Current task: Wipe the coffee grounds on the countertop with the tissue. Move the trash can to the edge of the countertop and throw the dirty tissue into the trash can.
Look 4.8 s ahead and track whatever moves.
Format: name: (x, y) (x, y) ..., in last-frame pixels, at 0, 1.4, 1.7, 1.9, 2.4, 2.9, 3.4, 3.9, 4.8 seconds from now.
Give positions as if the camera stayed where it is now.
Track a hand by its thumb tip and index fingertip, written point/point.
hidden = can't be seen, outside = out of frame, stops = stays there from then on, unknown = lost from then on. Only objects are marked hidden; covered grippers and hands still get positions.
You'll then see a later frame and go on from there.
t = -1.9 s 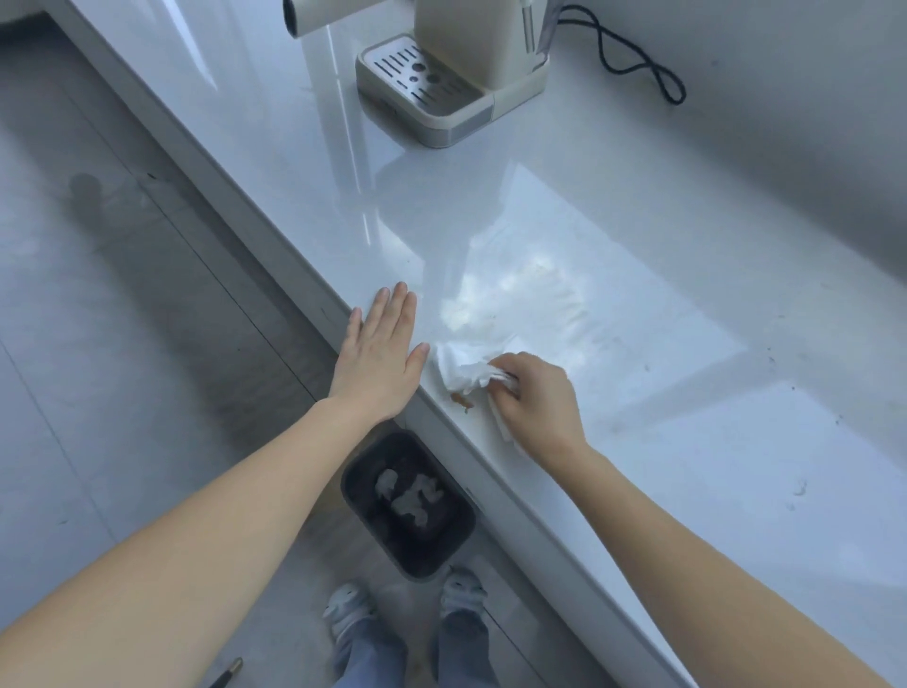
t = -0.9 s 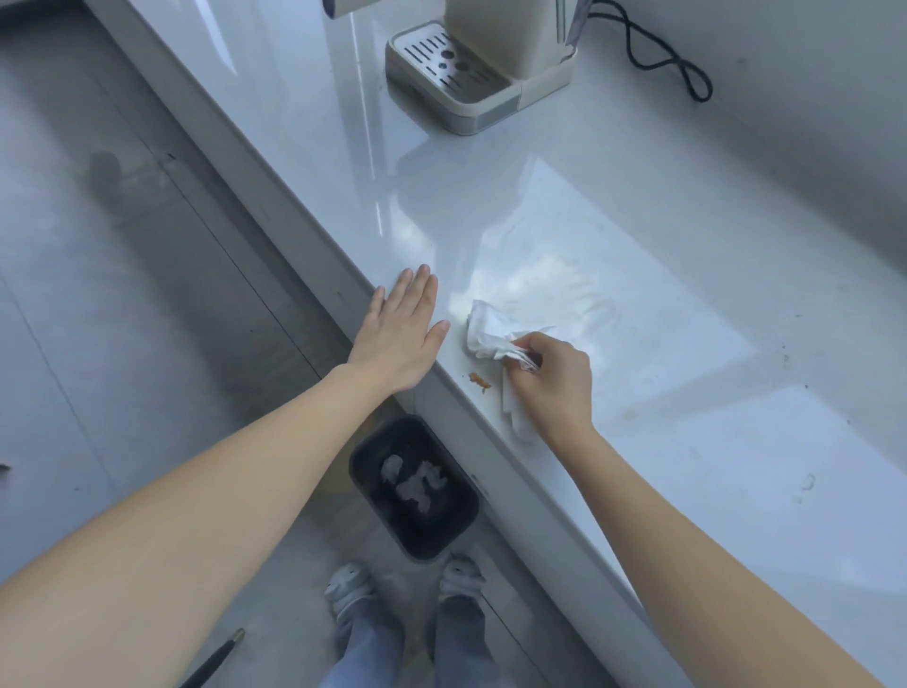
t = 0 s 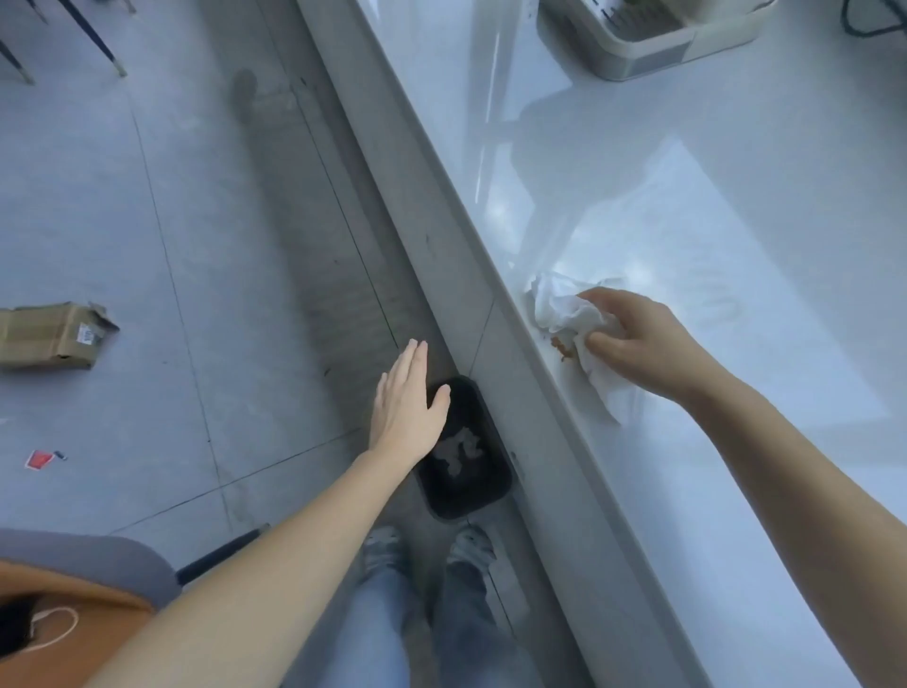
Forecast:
crumpled white tissue: (570, 315) hidden hidden hidden (571, 372) (536, 371) (790, 299) (574, 356) (608, 441)
gray plastic trash can: (462, 448) hidden hidden hidden (441, 440) (448, 437) (442, 414) (451, 416) (475, 438)

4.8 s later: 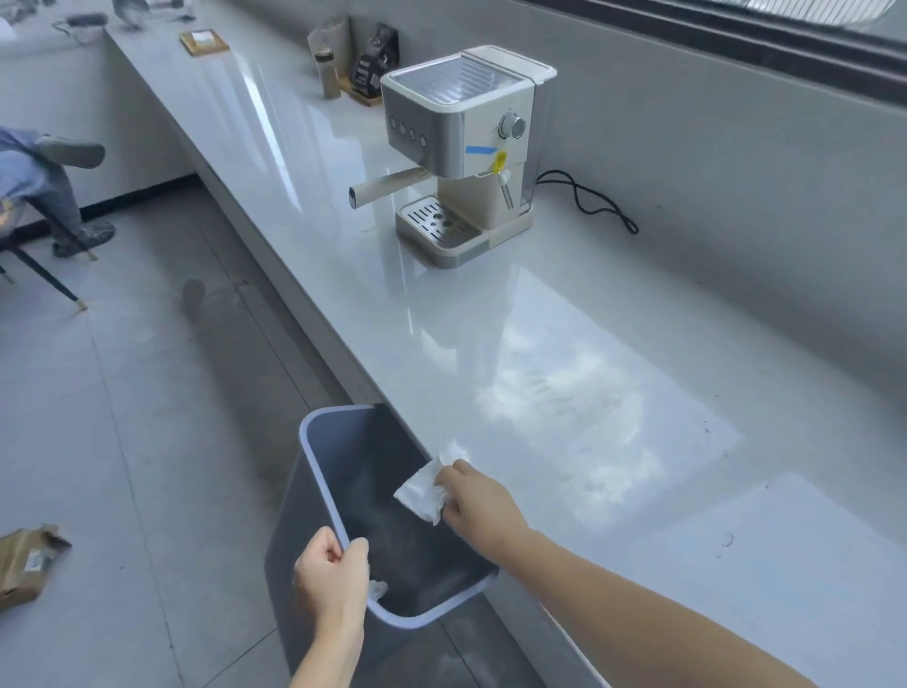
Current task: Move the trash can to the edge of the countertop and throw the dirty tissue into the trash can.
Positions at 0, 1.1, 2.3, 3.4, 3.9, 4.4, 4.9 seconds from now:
crumpled white tissue: (427, 488) (555, 444) (429, 439) (362, 603) stops
gray plastic trash can: (385, 522) (358, 496) (353, 492) (335, 566) (343, 601) (379, 605) (401, 604)
left hand: (356, 554)/(347, 566) (325, 524)/(309, 530) (317, 521)/(296, 530) (282, 622)/(254, 624) (288, 665)/(279, 662) (339, 672)/(332, 671) (373, 676)/(383, 673)
right hand: (452, 496)/(441, 483) (552, 454)/(551, 450) (429, 436)/(422, 430) (371, 527)/(362, 515) (417, 579)/(405, 561) (421, 587)/(421, 584) (443, 597)/(439, 590)

